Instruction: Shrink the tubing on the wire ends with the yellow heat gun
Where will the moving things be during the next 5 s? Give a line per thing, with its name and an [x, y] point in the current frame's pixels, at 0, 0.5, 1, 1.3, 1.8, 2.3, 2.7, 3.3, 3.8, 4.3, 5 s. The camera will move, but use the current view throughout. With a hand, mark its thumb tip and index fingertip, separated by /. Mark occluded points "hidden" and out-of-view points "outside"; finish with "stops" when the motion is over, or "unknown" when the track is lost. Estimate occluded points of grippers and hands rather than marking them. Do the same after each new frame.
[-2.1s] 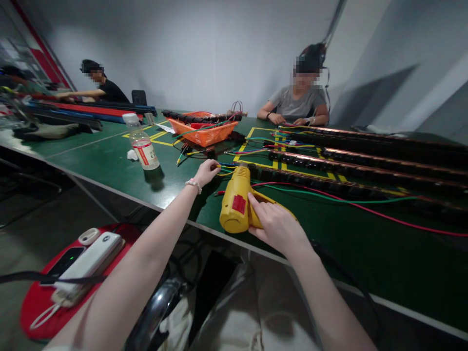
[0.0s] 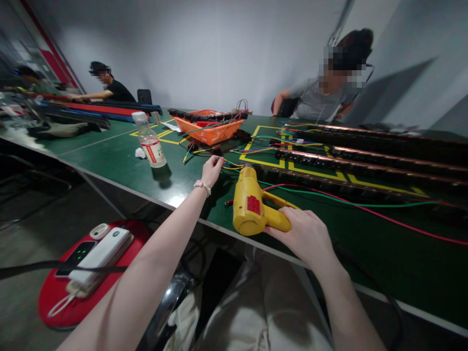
yellow heat gun: [250, 203] [231, 203] [225, 201] [240, 203] [245, 202] [225, 201] [236, 202] [244, 202] [219, 200] [237, 202] [246, 202]
right hand: [264, 226]/[280, 218] [244, 226]/[263, 221] [239, 225]/[256, 217] [253, 226]/[271, 218] [259, 226]/[277, 222] [237, 225]/[257, 220] [249, 225]/[267, 217] [261, 226]/[274, 223] [233, 223]/[249, 218] [253, 224]/[267, 216] [261, 227]/[271, 211]

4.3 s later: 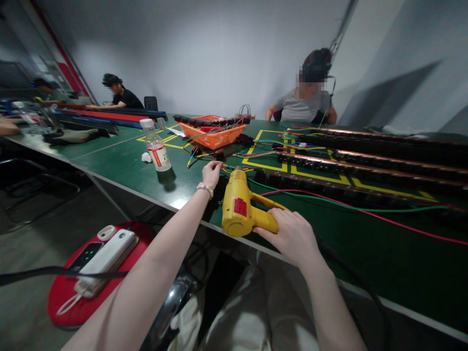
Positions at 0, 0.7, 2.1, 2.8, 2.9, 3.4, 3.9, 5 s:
yellow heat gun: [239, 205] [249, 205] [236, 204] [255, 205] [249, 204] [222, 201] [242, 203] [221, 201]
right hand: [255, 227]/[269, 219] [263, 230]/[273, 214] [253, 228]/[260, 210] [270, 229]/[277, 214] [264, 230]/[272, 214] [236, 225]/[245, 208] [257, 228]/[266, 213] [236, 227]/[246, 209]

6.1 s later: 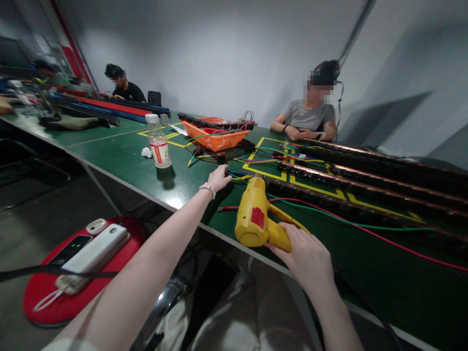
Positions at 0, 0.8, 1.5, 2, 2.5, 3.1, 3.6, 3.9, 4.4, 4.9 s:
yellow heat gun: [255, 214] [230, 206] [224, 204] [245, 207] [239, 204] [224, 201] [226, 205] [243, 207] [246, 211] [223, 203]
left hand: [230, 177]/[230, 167] [228, 166]/[229, 162] stops
right hand: [267, 242]/[280, 227] [241, 233]/[253, 218] [236, 229]/[246, 213] [258, 232]/[269, 220] [249, 228]/[258, 221] [234, 223]/[243, 215] [239, 226]/[246, 219] [256, 231]/[263, 224] [257, 233]/[267, 229] [233, 224]/[242, 216]

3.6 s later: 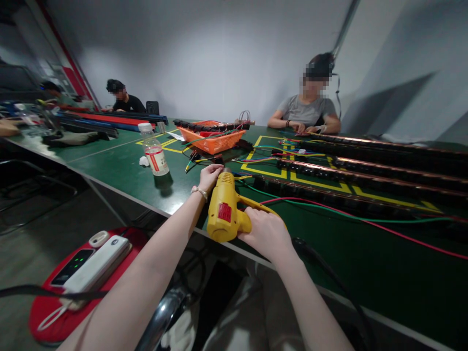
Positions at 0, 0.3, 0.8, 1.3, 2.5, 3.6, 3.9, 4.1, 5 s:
yellow heat gun: [224, 209] [242, 210] [246, 213] [221, 207] [246, 211] [225, 206] [239, 210] [251, 211] [224, 207]
right hand: [239, 230]/[246, 222] [258, 234]/[264, 226] [258, 236]/[269, 231] [233, 228]/[242, 219] [257, 233]/[269, 230] [239, 228]/[247, 218] [252, 232]/[262, 224] [263, 234]/[274, 228] [236, 229]/[245, 218]

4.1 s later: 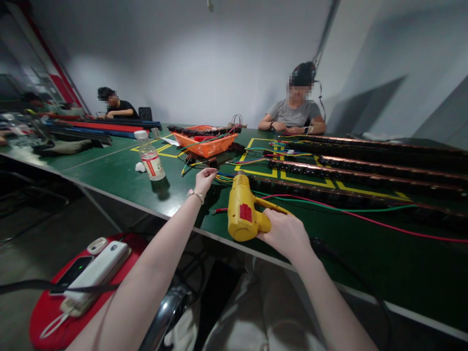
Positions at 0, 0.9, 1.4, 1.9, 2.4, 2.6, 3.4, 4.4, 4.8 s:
yellow heat gun: [244, 209] [218, 206] [220, 206] [240, 208] [228, 206] [220, 204] [230, 206] [220, 205] [217, 205]
right hand: [255, 228]/[265, 223] [231, 225]/[239, 215] [233, 225]/[241, 217] [253, 229]/[263, 224] [240, 226]/[249, 219] [232, 224]/[241, 216] [242, 225]/[252, 220] [232, 224]/[241, 215] [230, 225]/[238, 216]

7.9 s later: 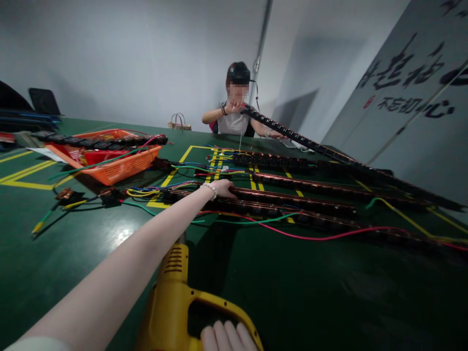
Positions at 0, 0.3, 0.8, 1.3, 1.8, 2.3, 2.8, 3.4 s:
yellow heat gun: hidden hidden [168, 332] outside outside [99, 325] outside outside
black and copper strip with short multicolored wires: [276, 198] [273, 197] [269, 184] [326, 277] [323, 265] [330, 265] [339, 291] [315, 288]
left hand: [238, 199]/[233, 191] [238, 194]/[233, 188] [231, 180]/[224, 169] [249, 262]/[234, 244] [280, 261]/[262, 247] [286, 262]/[267, 245] [237, 265]/[242, 245] [163, 222]/[170, 214]

